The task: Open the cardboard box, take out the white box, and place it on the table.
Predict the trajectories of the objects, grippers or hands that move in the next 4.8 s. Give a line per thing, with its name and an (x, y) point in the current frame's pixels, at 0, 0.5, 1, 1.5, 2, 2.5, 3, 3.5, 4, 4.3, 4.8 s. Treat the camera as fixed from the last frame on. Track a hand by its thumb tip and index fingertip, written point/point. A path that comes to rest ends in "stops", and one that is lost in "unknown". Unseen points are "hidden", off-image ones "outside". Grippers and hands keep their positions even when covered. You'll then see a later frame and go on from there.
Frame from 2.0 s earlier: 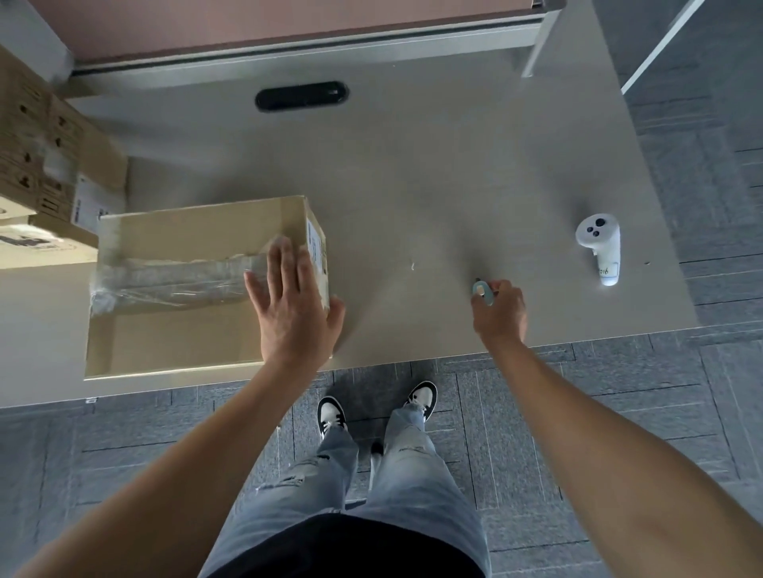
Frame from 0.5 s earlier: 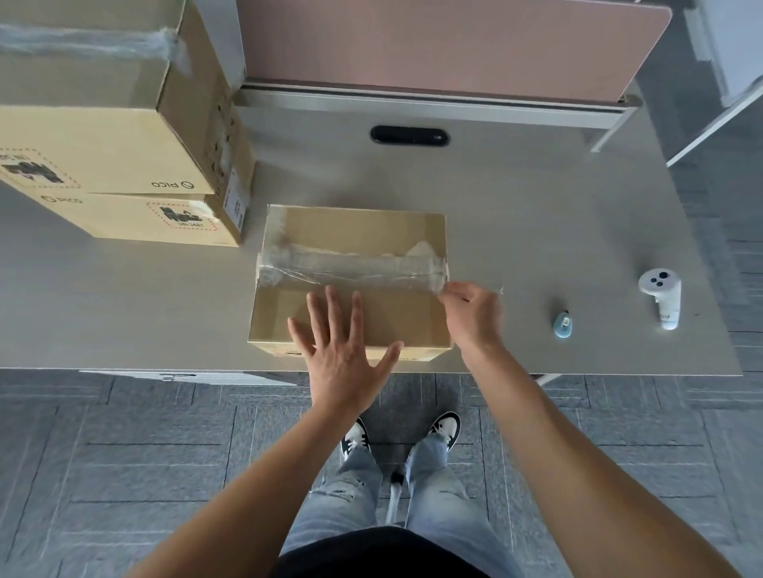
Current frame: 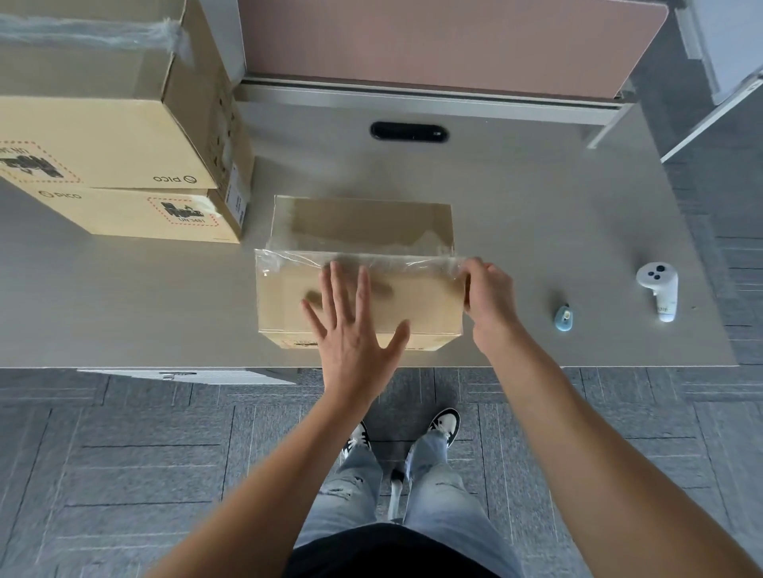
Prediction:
brown cardboard box with clear tape: (361, 272) (362, 279) (364, 283) (365, 273) (363, 275) (353, 274) (367, 272) (366, 271) (365, 270) (366, 272) (368, 247)
left hand: (408, 319)/(358, 265) (366, 291)/(351, 331) (369, 357)/(354, 315) (378, 319)/(353, 317) (351, 278)/(295, 269) (271, 286)/(235, 275) (269, 301)/(262, 280) (291, 300)/(277, 295) (302, 292)/(277, 294) (300, 289)/(278, 296) (302, 288)/(283, 297)
right hand: (459, 265)/(459, 275) (461, 273)/(438, 306) (405, 282)/(403, 260) (410, 214)/(411, 180) (384, 222)/(389, 192) (389, 211)/(377, 195) (453, 201)/(438, 186) (505, 273)/(503, 264) (451, 291)/(454, 292) (439, 285)/(441, 296) (435, 287)/(440, 299)

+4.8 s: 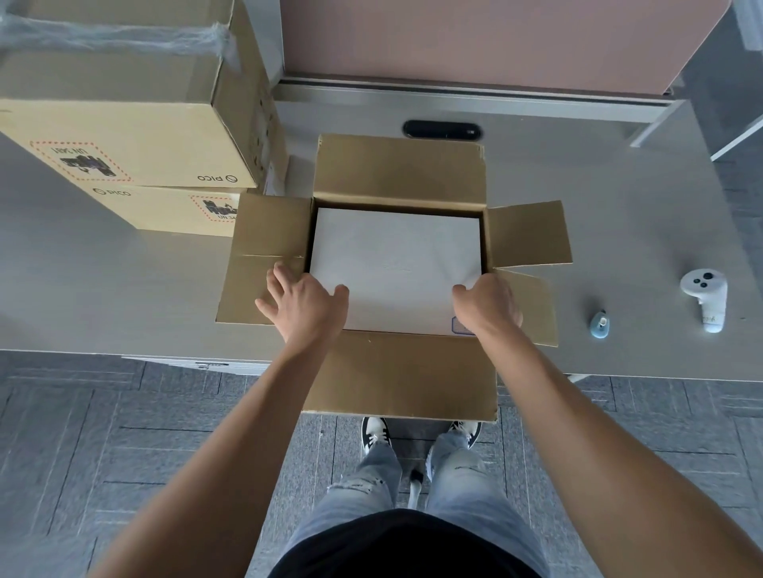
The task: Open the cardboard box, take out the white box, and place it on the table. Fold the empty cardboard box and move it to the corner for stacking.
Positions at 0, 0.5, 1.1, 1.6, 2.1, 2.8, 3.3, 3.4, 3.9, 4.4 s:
white box with small label: (396, 271) (397, 273) (420, 214) (617, 122) outside (644, 150) (627, 149) (625, 149) (624, 148) (622, 156)
left hand: (336, 287)/(317, 295) (328, 273)/(322, 290) (314, 212)/(302, 202) (470, 133)/(450, 104) (652, 118)/(637, 97) (592, 164)/(577, 156) (591, 130)/(568, 134) (592, 128)/(569, 132) (597, 138)/(570, 131) (585, 164)/(570, 158)
right hand: (469, 290)/(474, 302) (477, 288)/(491, 298) (524, 216)/(529, 204) (703, 157)/(714, 138) outside (691, 154)/(708, 163) (706, 122)/(698, 144) (706, 120)/(698, 141) (698, 130)/(712, 119) (594, 222)/(589, 233)

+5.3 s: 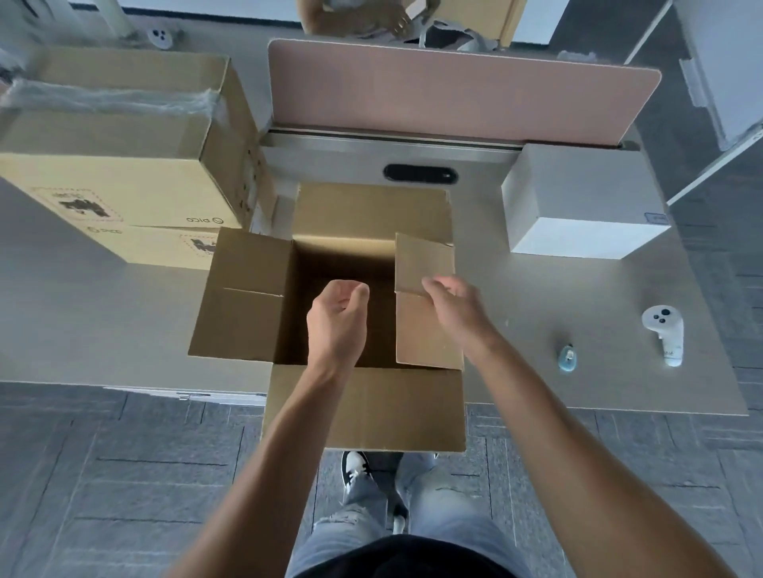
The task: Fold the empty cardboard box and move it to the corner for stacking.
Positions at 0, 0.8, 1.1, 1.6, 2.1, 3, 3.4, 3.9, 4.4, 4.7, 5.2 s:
left hand: (357, 284)/(363, 283) (243, 307)/(199, 298) (262, 290)/(228, 274) (365, 344)/(343, 338) (387, 319)/(357, 300) (386, 339)/(361, 308) (383, 337)/(358, 311) (384, 336)/(359, 309) (373, 319)/(343, 277) (368, 316)/(346, 285) (315, 282)/(283, 268)
right hand: (426, 277)/(429, 279) (388, 314)/(403, 301) (395, 314)/(409, 300) (450, 350)/(472, 339) (480, 339)/(474, 347) (454, 275)/(466, 271) (437, 225)/(444, 220) (428, 291)/(434, 262) (430, 305)/(438, 279) (446, 282)/(462, 285) (441, 282)/(441, 313)

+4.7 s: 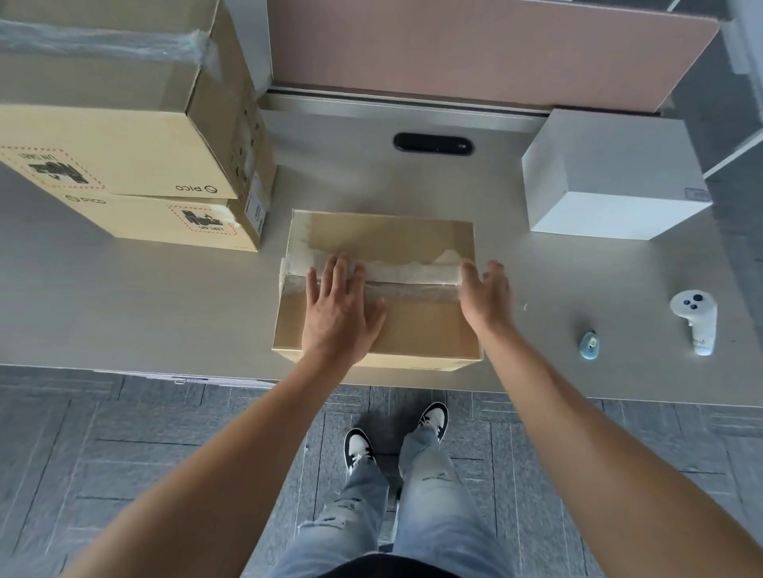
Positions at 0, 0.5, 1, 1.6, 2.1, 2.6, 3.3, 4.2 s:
left hand: (382, 298)/(357, 264) (322, 260)/(287, 244) (314, 260)/(304, 284) (292, 244)/(290, 269) (297, 246)/(266, 238) (374, 278)/(365, 242) (324, 258)/(309, 283) (291, 247)/(301, 283)
right hand: (468, 263)/(484, 266) (461, 262)/(460, 296) (467, 263)/(465, 305) (466, 245)/(466, 284) (466, 249)/(486, 256) (407, 278)/(414, 241) (464, 255)/(467, 297) (468, 253)/(465, 298)

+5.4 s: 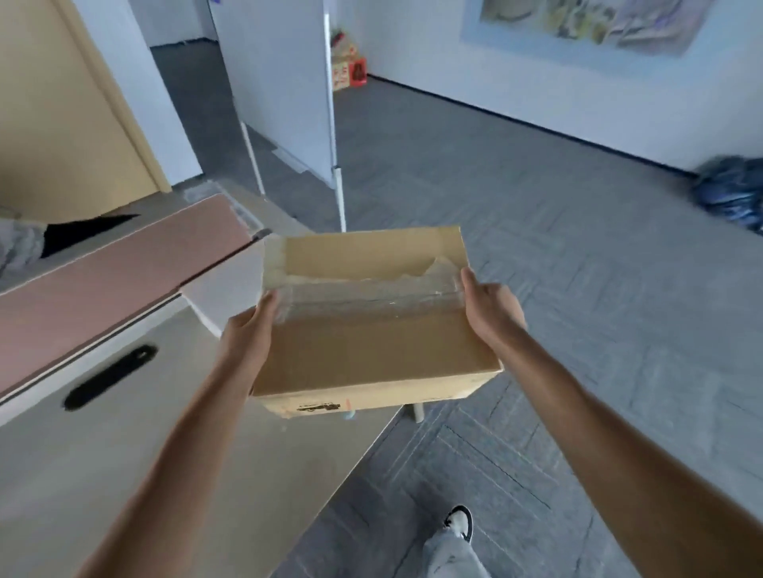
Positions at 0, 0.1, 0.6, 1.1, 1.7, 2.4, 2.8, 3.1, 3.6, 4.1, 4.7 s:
brown cardboard box with clear tape: (372, 316) (434, 287) (655, 199) (669, 135) (671, 92) (694, 59) (703, 37) (698, 42) (708, 36) (698, 45) (653, 120)
left hand: (272, 287)/(277, 304) (345, 253)/(347, 273) (581, 158)/(567, 184) (616, 110)/(606, 128) (632, 72)/(626, 83) (663, 51)/(658, 59) (676, 30)/(671, 39) (673, 36)/(668, 44) (685, 32)/(684, 36) (678, 41)/(676, 46) (639, 113)/(637, 116)
right hand: (468, 265)/(460, 306) (532, 248)/(523, 289) (749, 192)/(724, 229) (740, 130)/(719, 162) (724, 92)/(705, 115) (733, 59)/(717, 79) (739, 33)/(725, 56) (729, 41)/(716, 58) (735, 38)/(724, 48) (723, 46)/(715, 52) (670, 123)/(666, 128)

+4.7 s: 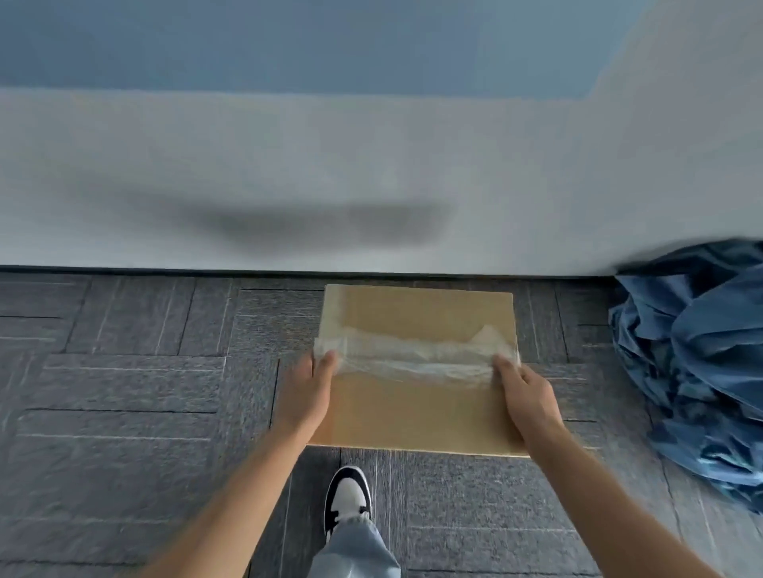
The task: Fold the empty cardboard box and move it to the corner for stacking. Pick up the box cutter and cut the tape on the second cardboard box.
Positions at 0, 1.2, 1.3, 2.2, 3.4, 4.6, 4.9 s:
brown cardboard box with clear tape: (418, 367) (399, 307) (401, 308) (401, 308) hidden hidden hidden
left hand: (333, 347)/(335, 349) (347, 296)/(331, 296) (351, 290)/(335, 282) unknown
right hand: (498, 351)/(491, 379) (444, 289)/(458, 304) (461, 285)/(478, 296) unknown

